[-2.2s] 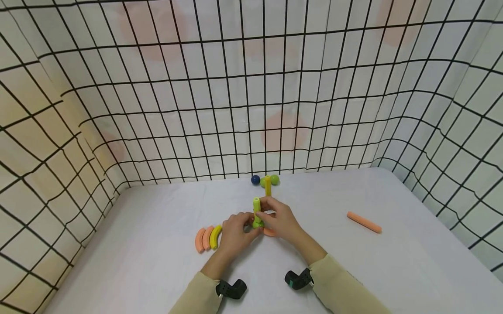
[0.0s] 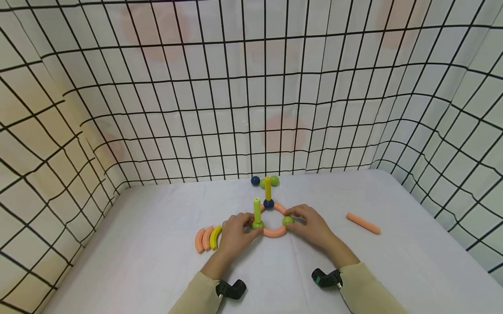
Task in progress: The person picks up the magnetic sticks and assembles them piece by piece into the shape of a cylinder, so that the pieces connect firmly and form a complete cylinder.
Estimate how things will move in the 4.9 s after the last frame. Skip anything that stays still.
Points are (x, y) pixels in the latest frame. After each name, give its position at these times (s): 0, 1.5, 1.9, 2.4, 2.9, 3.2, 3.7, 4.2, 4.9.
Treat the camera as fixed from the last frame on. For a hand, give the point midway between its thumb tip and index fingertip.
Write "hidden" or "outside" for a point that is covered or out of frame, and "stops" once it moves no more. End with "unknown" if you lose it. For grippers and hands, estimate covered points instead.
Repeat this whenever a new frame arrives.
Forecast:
light green straight magnetic stick: (258, 210) (268, 207) stops
green magnetic ball: (264, 183) (264, 183) (264, 183) (264, 183) (264, 183) (265, 183) (269, 186) (268, 192) (265, 173)
left hand: (265, 224) (263, 224) (259, 213) (264, 193) (267, 185) (269, 184) (273, 187) (272, 192) (270, 171)
right hand: (287, 219) (297, 217) stops

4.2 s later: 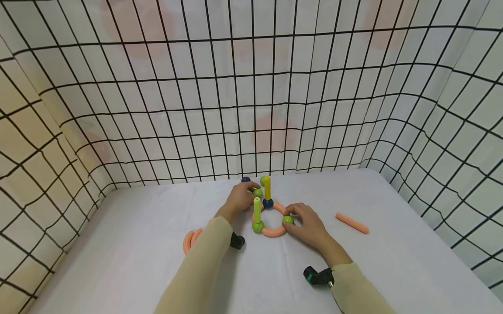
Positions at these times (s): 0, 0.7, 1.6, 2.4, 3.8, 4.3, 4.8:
green magnetic ball: (258, 193) (254, 174) (265, 173) stops
left hand: (263, 192) (259, 171) (269, 170) (269, 172) (251, 184) stops

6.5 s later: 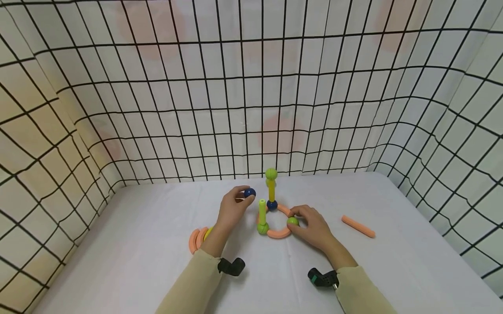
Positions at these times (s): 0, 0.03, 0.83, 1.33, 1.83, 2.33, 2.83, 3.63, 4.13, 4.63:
dark blue magnetic ball: (250, 194) (250, 193) (257, 193) (262, 195) (263, 196) (262, 196) (263, 196) (262, 198) stops
left hand: (256, 191) (256, 191) (263, 192) (267, 195) (267, 196) (267, 196) (268, 197) (253, 207) (235, 215) (214, 216)

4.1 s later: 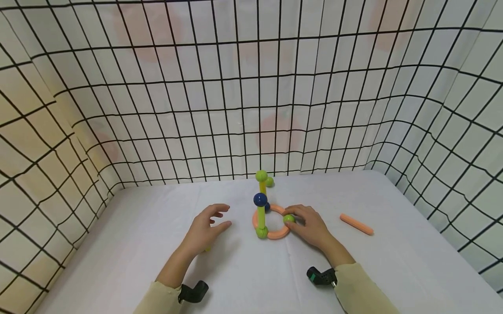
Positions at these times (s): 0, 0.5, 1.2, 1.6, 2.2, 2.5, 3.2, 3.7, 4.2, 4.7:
pink curved magnetic stick: (192, 242) (192, 242) (192, 242) (192, 240) (189, 238) (187, 234) (195, 219) (208, 213) (227, 200) (241, 194)
left hand: (234, 215) (213, 216) (199, 233) (199, 234) (198, 233) (195, 228) (202, 211) (214, 205) (231, 193) (244, 187)

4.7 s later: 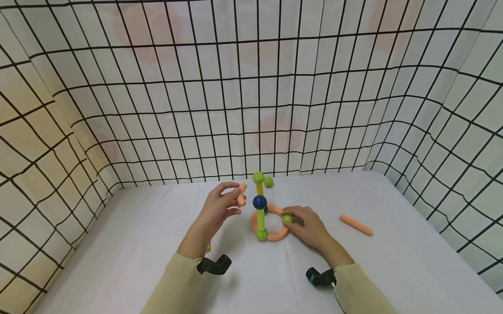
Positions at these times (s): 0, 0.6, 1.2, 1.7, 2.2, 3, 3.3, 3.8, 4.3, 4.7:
light green straight magnetic stick: (261, 219) (261, 219) (261, 220) (261, 220) (260, 220) (260, 220) (258, 220) (254, 212) (249, 206) (246, 202)
green magnetic ball: (259, 178) (258, 178) (260, 179) (260, 178) (259, 178) (259, 179) (259, 178) (264, 174) (270, 173) (272, 173)
dark blue magnetic ball: (260, 202) (259, 203) (259, 204) (259, 205) (258, 204) (258, 204) (255, 203) (251, 195) (248, 188) (245, 185)
pink curved magnetic stick: (240, 194) (248, 189) (251, 190) (251, 190) (248, 190) (250, 190) (248, 189) (251, 181) (255, 176) (256, 175)
left hand: (244, 187) (253, 182) (254, 182) (255, 185) (250, 186) (252, 223) stops
right hand: (285, 218) (285, 218) (285, 218) (285, 218) (285, 218) (286, 221) (285, 221) (283, 224) (277, 229) (275, 228)

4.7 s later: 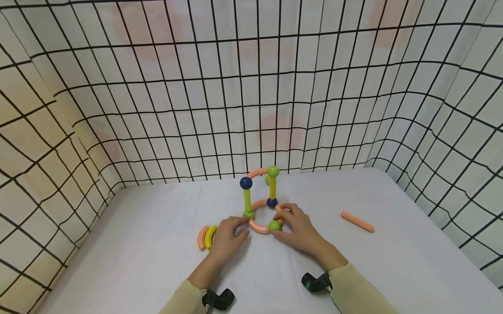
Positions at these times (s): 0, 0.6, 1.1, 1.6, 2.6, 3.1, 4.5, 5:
pink straight magnetic stick: (358, 222) (358, 222) (358, 222) (358, 222) (358, 222) (355, 220) (346, 211) (335, 207)
right hand: (276, 226) (276, 228) (276, 227) (305, 207) (345, 209) (343, 213) (340, 200) (331, 196)

